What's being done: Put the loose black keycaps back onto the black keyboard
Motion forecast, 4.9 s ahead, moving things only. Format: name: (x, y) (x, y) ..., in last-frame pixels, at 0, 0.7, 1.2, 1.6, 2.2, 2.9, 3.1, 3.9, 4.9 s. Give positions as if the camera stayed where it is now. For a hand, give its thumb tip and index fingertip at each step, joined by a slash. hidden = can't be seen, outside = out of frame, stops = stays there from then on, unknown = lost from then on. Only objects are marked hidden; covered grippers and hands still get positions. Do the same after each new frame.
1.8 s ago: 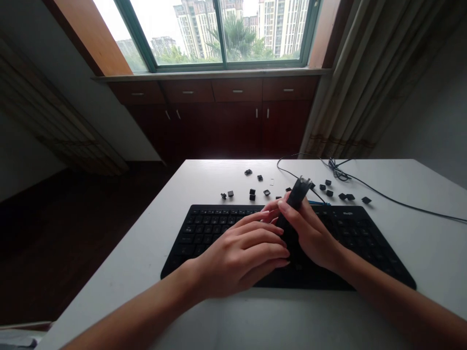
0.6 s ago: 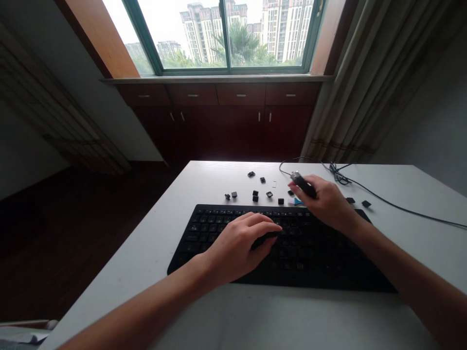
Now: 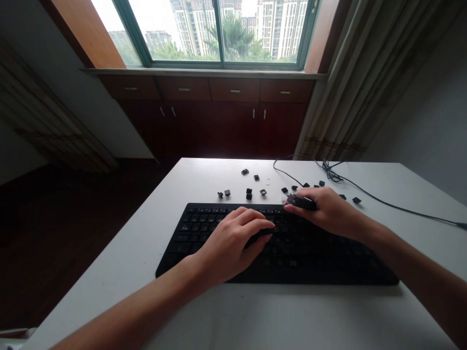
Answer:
black keycap puller tool: (301, 202) (309, 242) (312, 249) (313, 248) (316, 261) (317, 254) (316, 254) (317, 192) (309, 217)
left hand: (267, 236)/(277, 227) (288, 278)/(292, 249) (289, 275)/(284, 243) (288, 278)/(282, 238) (289, 278)/(282, 240) (289, 278)/(282, 242) (289, 278)/(282, 242) (292, 287)/(290, 261) (265, 233)/(267, 223)
right hand: (287, 209)/(294, 214) (304, 242)/(288, 234) (305, 243)/(285, 236) (305, 244)/(287, 236) (306, 242)/(292, 241) (302, 244)/(290, 240) (302, 244)/(289, 243) (300, 185)/(298, 202) (278, 212)/(302, 240)

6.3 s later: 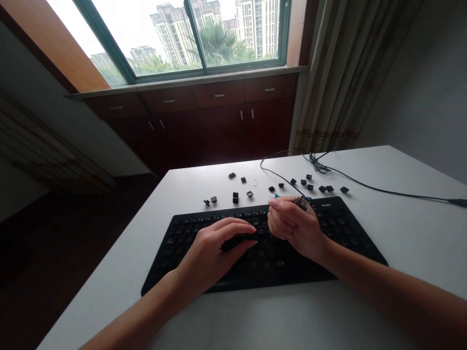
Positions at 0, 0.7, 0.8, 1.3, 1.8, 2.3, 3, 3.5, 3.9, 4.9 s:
black keycap puller tool: (301, 204) (285, 234) (272, 242) (275, 242) (275, 242) (275, 240) (274, 236) (275, 237) (283, 234) (289, 249)
left hand: (252, 242)/(257, 232) (251, 241)/(255, 231) (248, 239)/(251, 228) (247, 236)/(246, 220) (242, 236)/(247, 220) (242, 235)/(248, 218) (243, 229)/(242, 211) (245, 231)/(249, 220) (246, 231)/(248, 224) (249, 242)/(259, 233)
right hand: (270, 202)/(293, 227) (261, 225)/(266, 229) (257, 236)/(256, 231) (261, 238)/(250, 225) (256, 240)/(251, 225) (255, 239)/(251, 227) (257, 234)/(250, 222) (256, 238)/(250, 224) (266, 233)/(248, 225) (276, 250)/(272, 251)

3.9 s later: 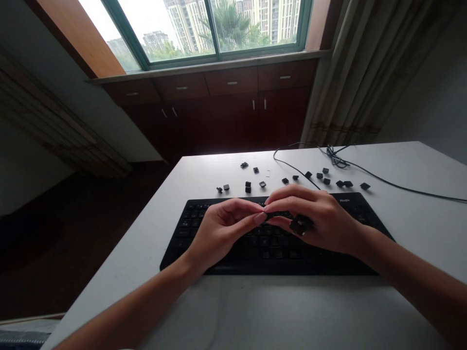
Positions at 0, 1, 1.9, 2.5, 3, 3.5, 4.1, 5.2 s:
black keycap puller tool: (301, 225) (304, 240) (320, 227) (284, 210) (281, 212) (292, 203) (332, 205) (308, 224)
left hand: (262, 218)/(265, 212) (266, 229)/(275, 222) (258, 217)/(264, 206) (245, 200)/(249, 190) (249, 203)/(251, 194) (249, 204)/(253, 195) (250, 204)/(254, 196) (224, 183)/(228, 175)
right hand: (282, 222)/(266, 213) (290, 240)/(287, 240) (289, 226)/(304, 235) (252, 205)/(279, 233) (248, 212)/(275, 235) (260, 201)/(278, 228) (300, 199)/(321, 218) (291, 221)/(308, 227)

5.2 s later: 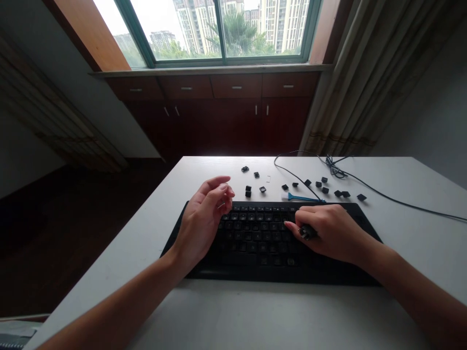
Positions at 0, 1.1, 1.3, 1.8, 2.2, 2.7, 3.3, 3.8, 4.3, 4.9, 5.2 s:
black keycap puller tool: (307, 231) (363, 197) (363, 198) (369, 192) (367, 187) (371, 182) (376, 182) (361, 186) (357, 188) (355, 191) (355, 192)
black keycap: (219, 192) (219, 192) (219, 192) (219, 192) (219, 192) (220, 191) (217, 192) (218, 184) (230, 202) (239, 218) (244, 218)
left hand: (228, 186)/(231, 179) (207, 193)/(184, 212) (207, 188)/(186, 210) (206, 182)/(187, 200) (215, 187)/(213, 183) (220, 193)/(219, 186) (218, 192)/(215, 190) (218, 184)/(218, 183) (230, 209)/(227, 198) (243, 227)/(242, 215) (244, 226)/(248, 215)
right hand: (290, 228)/(307, 234) (339, 196)/(370, 214) (340, 196)/(370, 213) (348, 189)/(368, 204) (350, 184)/(363, 192) (356, 181)/(357, 183) (359, 180)/(362, 184) (345, 186)/(344, 186) (339, 188)/(340, 188) (337, 191)/(338, 190) (336, 192)/(338, 191)

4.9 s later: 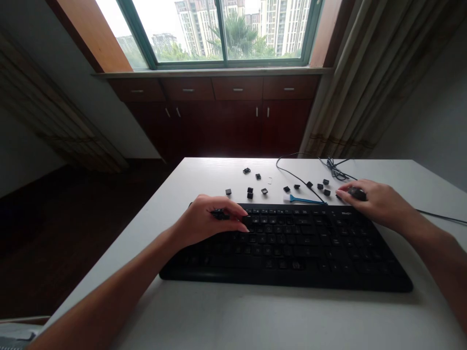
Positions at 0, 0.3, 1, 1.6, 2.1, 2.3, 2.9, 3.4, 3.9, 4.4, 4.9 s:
black keycap: (242, 221) (247, 221) (236, 192) (228, 191) (231, 201) (228, 198) (241, 221) (245, 239) (239, 243) hidden hidden
left hand: (247, 230)/(245, 217) (247, 229)/(251, 217) (235, 195)/(239, 187) (230, 189)/(231, 187) (234, 197)/(233, 197) (230, 195)/(229, 196) (241, 226)/(243, 226) (246, 248)/(246, 247) (239, 246)/(237, 247) (236, 253)/(238, 246) (236, 257)/(239, 246)

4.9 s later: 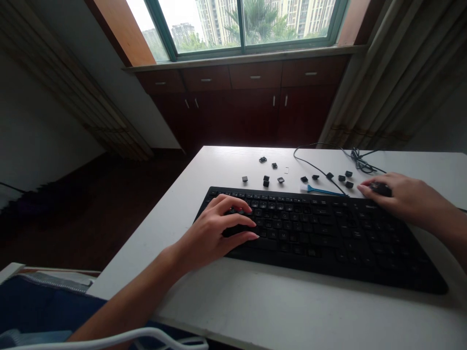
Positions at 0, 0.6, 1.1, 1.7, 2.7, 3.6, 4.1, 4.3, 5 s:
black keycap puller tool: (380, 189) (381, 189) (381, 189) (382, 184) (393, 183) (258, 205) (250, 208) (248, 207) (242, 212)
left hand: (252, 237)/(255, 227) (251, 239)/(255, 222) (248, 238)/(261, 229) (250, 234)/(260, 229) (243, 191)/(248, 186) (234, 184)/(238, 184) stops
right hand: (360, 189)/(363, 187) (361, 189)/(363, 187) (361, 189)/(363, 187) (362, 182)/(368, 180) (361, 177)/(377, 191) (224, 200)/(254, 229) (222, 215)/(253, 225) (224, 214)/(254, 225) (222, 218)/(249, 228)

